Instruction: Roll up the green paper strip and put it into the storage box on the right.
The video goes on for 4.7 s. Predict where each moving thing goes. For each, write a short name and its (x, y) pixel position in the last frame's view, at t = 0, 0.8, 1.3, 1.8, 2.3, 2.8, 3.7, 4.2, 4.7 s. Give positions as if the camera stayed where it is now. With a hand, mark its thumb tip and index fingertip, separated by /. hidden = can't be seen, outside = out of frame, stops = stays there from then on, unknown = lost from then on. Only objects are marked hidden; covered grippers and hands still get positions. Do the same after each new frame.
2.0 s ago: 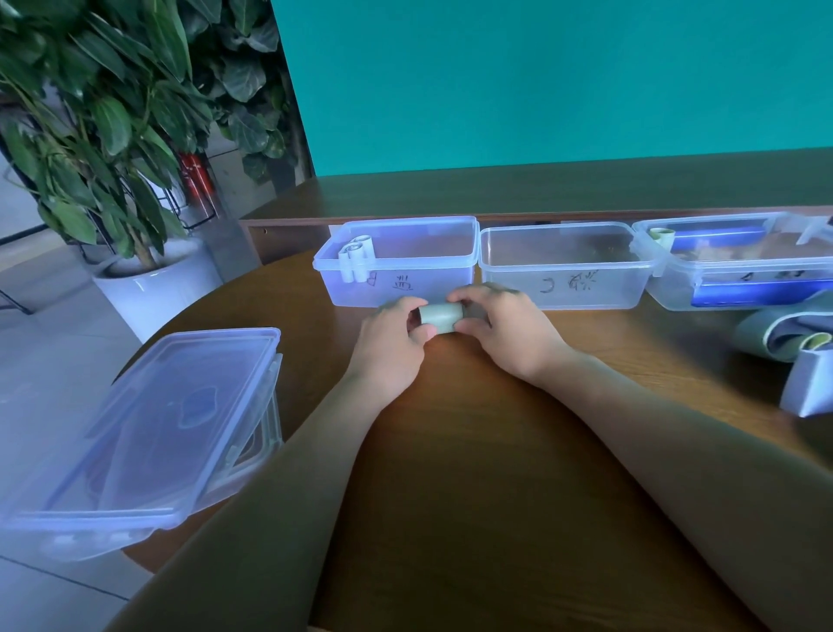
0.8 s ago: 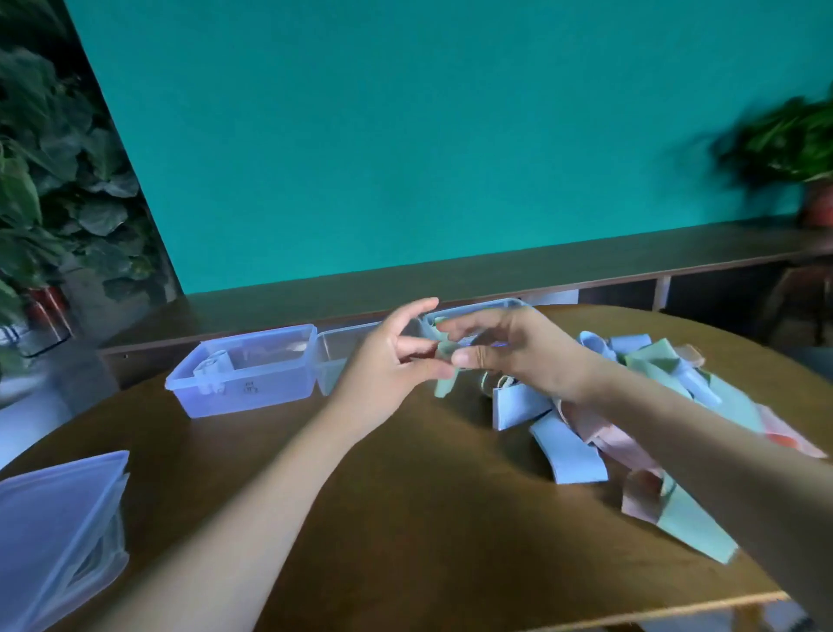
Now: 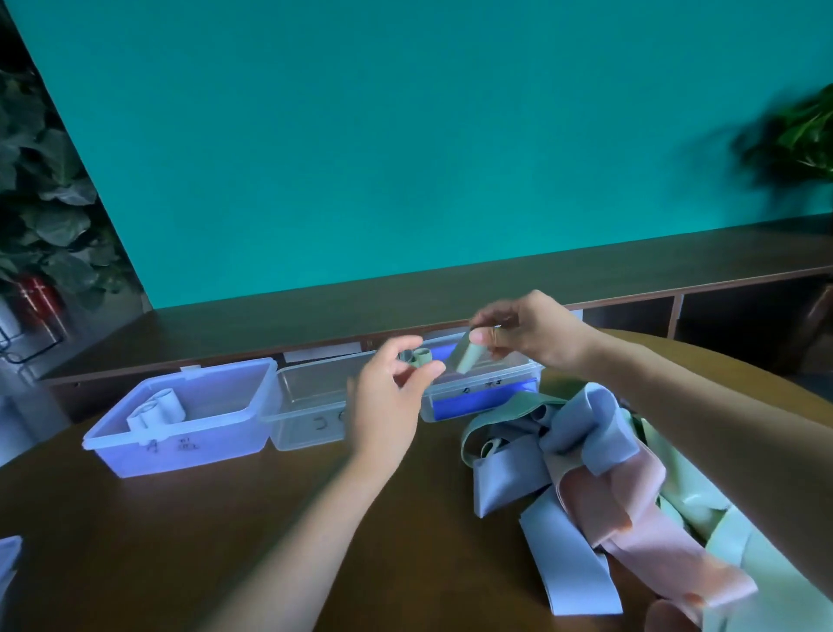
rolled green strip: (466, 352) (446, 367) (457, 365) (448, 367) (446, 366) stops
left hand: (440, 359)/(425, 339) (434, 395)/(425, 378) (429, 396)/(418, 379) (434, 398)/(424, 371) stops
right hand: (474, 336)/(474, 334) (438, 356)/(441, 351) (454, 344)/(471, 355) (441, 343)/(457, 351) (439, 345)/(455, 348) (440, 352)/(446, 355) (452, 368)/(452, 357) (442, 362)/(455, 359) (449, 368)/(457, 358)

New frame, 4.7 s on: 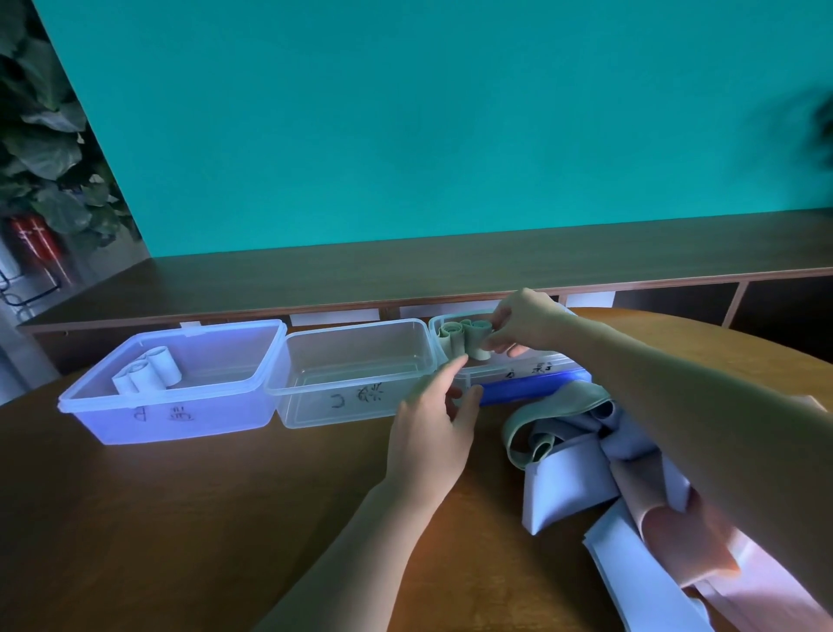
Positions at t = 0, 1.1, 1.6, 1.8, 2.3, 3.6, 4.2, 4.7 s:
green strip marked 30: (543, 410) (543, 410) (543, 410) (526, 422) (392, 422) (180, 590) (228, 551) (200, 542)
left hand: (477, 386)/(461, 345) (479, 381)/(465, 351) (516, 437)/(513, 426) (494, 431)/(492, 425) (335, 454)/(338, 444) (32, 530)/(1, 522) (235, 445)/(229, 415) (131, 547)/(126, 507)
right hand: (484, 346)/(494, 336) (511, 339)/(514, 323) (563, 399)/(560, 385) (545, 427)/(538, 409) (416, 411)/(412, 423) outside outside (186, 589)/(229, 512)

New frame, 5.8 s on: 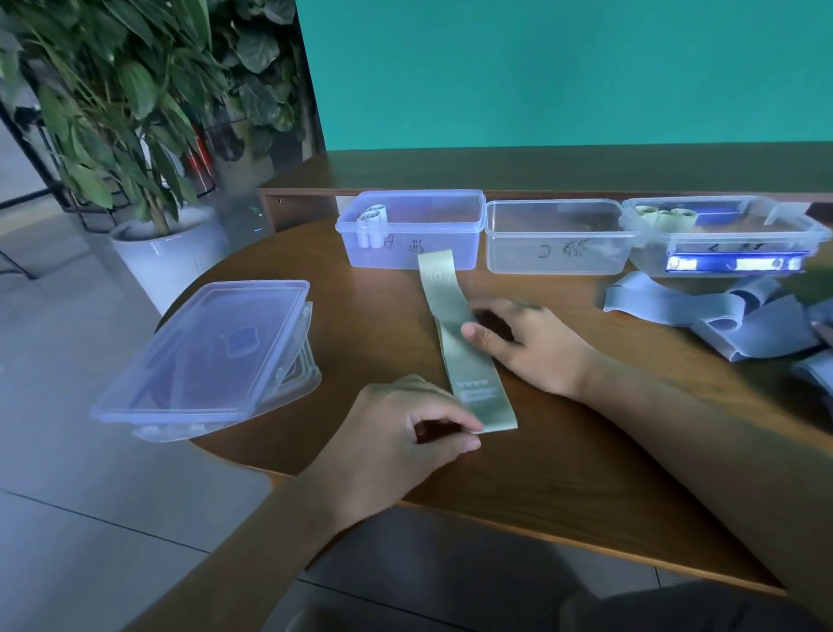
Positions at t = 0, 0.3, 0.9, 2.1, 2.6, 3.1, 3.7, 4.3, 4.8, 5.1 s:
left hand: (479, 441)/(485, 424) (483, 438)/(484, 401) (444, 340)/(433, 314) (438, 357)/(439, 313) (482, 435)/(492, 418) (474, 425)/(473, 422) (471, 412)/(463, 412) (476, 422)/(471, 423) (468, 401)/(466, 405) (474, 408)/(477, 408)
right hand: (467, 326)/(466, 309) (471, 363)/(460, 332) (478, 356)/(467, 316) (482, 360)/(468, 322) unknown

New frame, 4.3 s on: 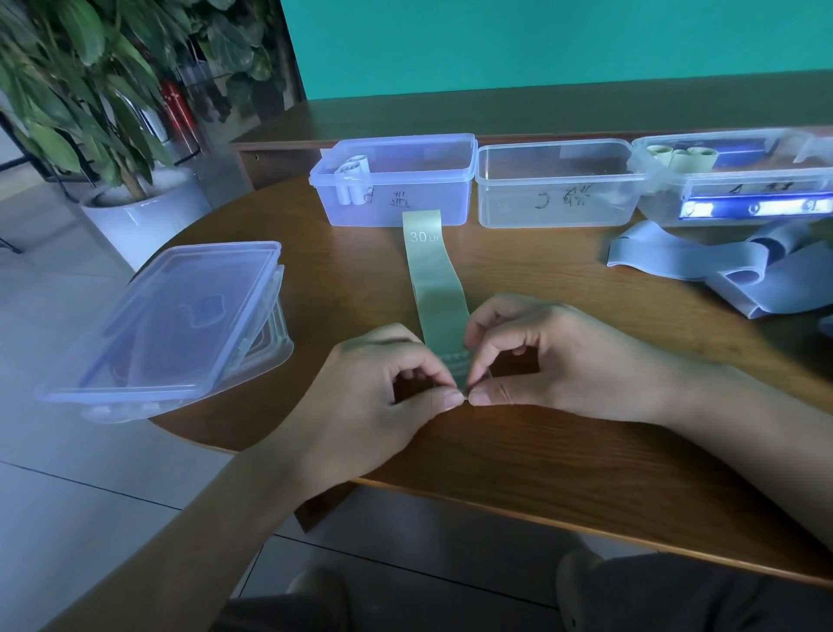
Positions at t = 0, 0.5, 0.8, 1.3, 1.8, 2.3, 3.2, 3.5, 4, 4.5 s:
green strip marked 30: (441, 310) (442, 307) (441, 304) (443, 302) (441, 298) (439, 295) (436, 287) (437, 286) (434, 281) (433, 274)
left hand: (459, 394)/(455, 394) (451, 371)/(448, 375) (458, 379)/(462, 378) (457, 369)/(464, 368) (446, 357)/(450, 360) (451, 364)/(447, 345) (443, 336)/(442, 329) (443, 343)/(447, 333) (433, 325)/(439, 307) (438, 314)/(440, 304)
right hand: (472, 402)/(466, 390) (466, 373)/(489, 371) (464, 372)/(472, 365) (476, 386)/(467, 373) (471, 359)/(469, 360) (473, 365)/(457, 354) (471, 343)/(456, 333) (470, 339)/(456, 329) (463, 332)/(456, 319) (462, 314)/(450, 311)

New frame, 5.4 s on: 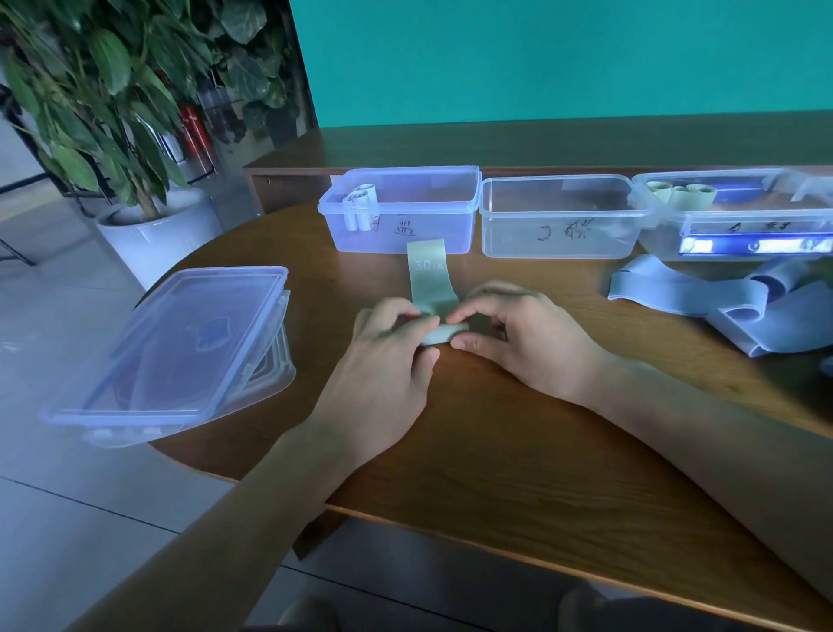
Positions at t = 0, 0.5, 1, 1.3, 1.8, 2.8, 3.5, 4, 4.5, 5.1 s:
green strip marked 30: (433, 301) (433, 295) (432, 288) (432, 284) (431, 282) (439, 340) (435, 331) (435, 325) (432, 318) (425, 303)
left hand: (428, 344)/(435, 311) (436, 325)/(435, 300) (431, 316)/(432, 297) (432, 308)/(432, 283) (426, 302)/(425, 285) (440, 354)/(435, 346) (427, 342)/(425, 318) (426, 335)/(425, 313) (423, 326)/(424, 306) (419, 321)/(419, 286)
right hand: (456, 339)/(446, 319) (459, 323)/(446, 303) (454, 314)/(443, 290) (453, 311)/(444, 289) (448, 302)/(442, 286) (465, 354)/(464, 347) (456, 346)/(449, 326) (456, 344)/(447, 312) (455, 318)/(443, 294) (441, 299)/(430, 279)

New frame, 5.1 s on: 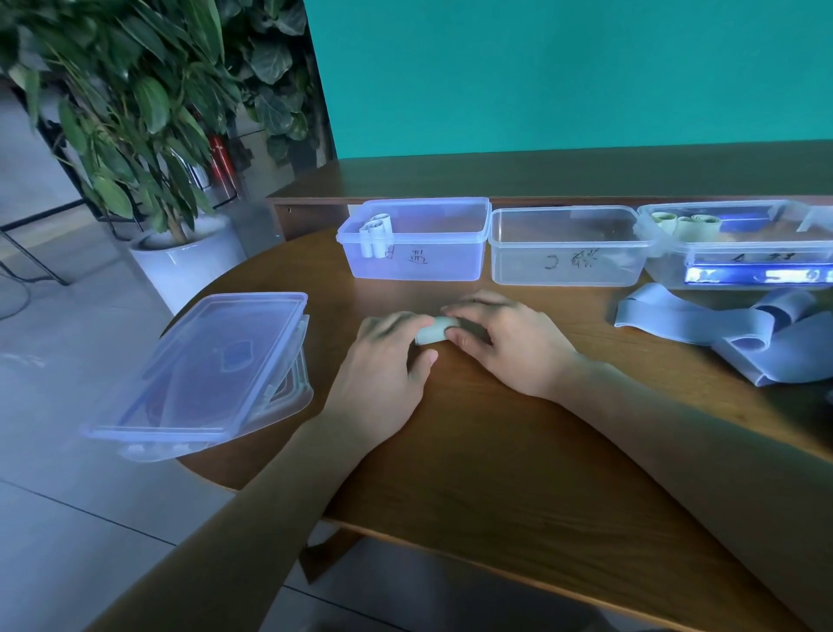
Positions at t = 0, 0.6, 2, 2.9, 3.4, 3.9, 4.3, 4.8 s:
green strip marked 30: (436, 330) (431, 311) (815, 203) (730, 238) (732, 236) (731, 237) (732, 235) (748, 228)
left hand: (431, 347)/(431, 314) (430, 316)/(425, 297) (736, 247)/(705, 226) (748, 248)/(711, 231) stops
right hand: (451, 325)/(442, 306) (448, 313)/(436, 296) outside (724, 225)/(742, 227) (734, 223)/(748, 226) (745, 230)/(753, 223) (745, 228)/(759, 224) (786, 211)/(797, 209)

